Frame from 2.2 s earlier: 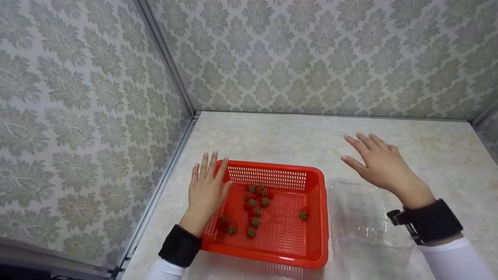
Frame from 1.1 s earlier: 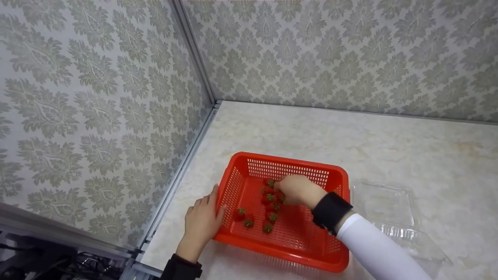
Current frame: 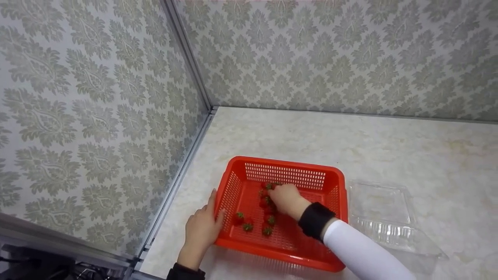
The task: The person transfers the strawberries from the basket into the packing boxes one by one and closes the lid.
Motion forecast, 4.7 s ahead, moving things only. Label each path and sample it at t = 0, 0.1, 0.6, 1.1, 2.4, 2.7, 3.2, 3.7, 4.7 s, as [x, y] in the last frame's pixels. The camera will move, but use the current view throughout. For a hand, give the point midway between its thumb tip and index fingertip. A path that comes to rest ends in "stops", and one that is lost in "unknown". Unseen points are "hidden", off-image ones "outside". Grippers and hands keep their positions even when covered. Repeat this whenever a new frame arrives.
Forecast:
red strawberry: hidden hidden [295, 192] [344, 186] [375, 230] [375, 236] [370, 246] [369, 242] [369, 240]
right hand: [271, 198] [269, 197] [290, 191] [334, 187] [365, 232] [363, 237] [359, 249] [355, 242] [362, 225]

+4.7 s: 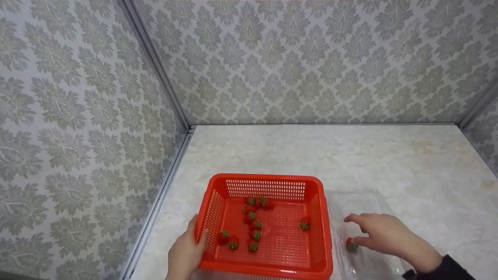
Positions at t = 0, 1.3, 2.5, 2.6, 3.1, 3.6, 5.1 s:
red strawberry: [305, 224] hidden hidden hidden hidden [308, 204] [377, 245]
right hand: [343, 231] [290, 224] [292, 223] [292, 224] [291, 218] [304, 204] [366, 247]

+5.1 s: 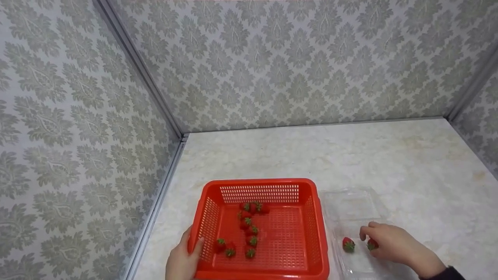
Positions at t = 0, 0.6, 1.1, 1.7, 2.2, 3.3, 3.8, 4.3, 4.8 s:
right hand: [362, 246] [364, 251] [364, 249] [356, 230] [311, 200] [253, 213] [254, 211] [253, 209] [255, 207]

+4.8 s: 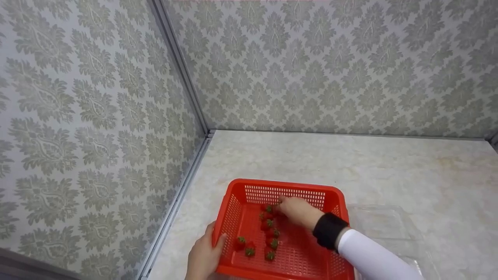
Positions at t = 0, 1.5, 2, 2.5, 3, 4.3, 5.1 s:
red strawberry: hidden [340, 201] [387, 231] [393, 257] [387, 263] stops
right hand: [278, 210] [332, 204] [376, 233] [381, 259] [378, 262] [366, 218] [297, 200]

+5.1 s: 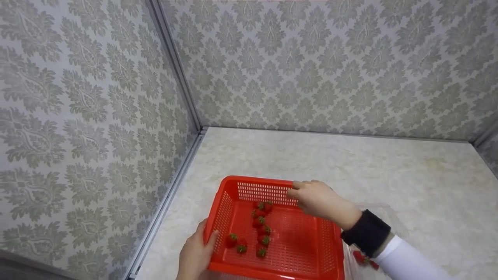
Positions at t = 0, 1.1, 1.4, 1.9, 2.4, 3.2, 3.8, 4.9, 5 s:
red strawberry: [268, 207] [264, 207] [262, 207] [262, 207] [268, 206] [310, 189] [376, 212] [395, 253] [394, 253]
right hand: [290, 198] [261, 209] [261, 209] [259, 208] [266, 209] [303, 192] [365, 216] [385, 254] [386, 255]

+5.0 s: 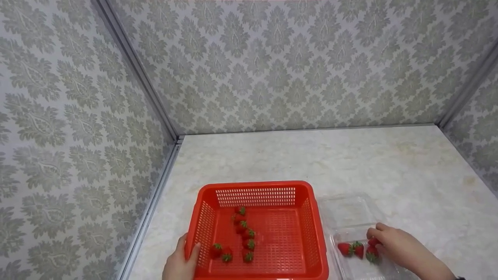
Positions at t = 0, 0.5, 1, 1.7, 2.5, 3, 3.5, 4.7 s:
red strawberry: [248, 234] [248, 234] [248, 234] [248, 234] [245, 237] [245, 238] [246, 226] [330, 210]
right hand: [367, 244] [363, 241] [329, 209] [257, 222] [241, 236] [241, 237] [243, 232] [322, 214]

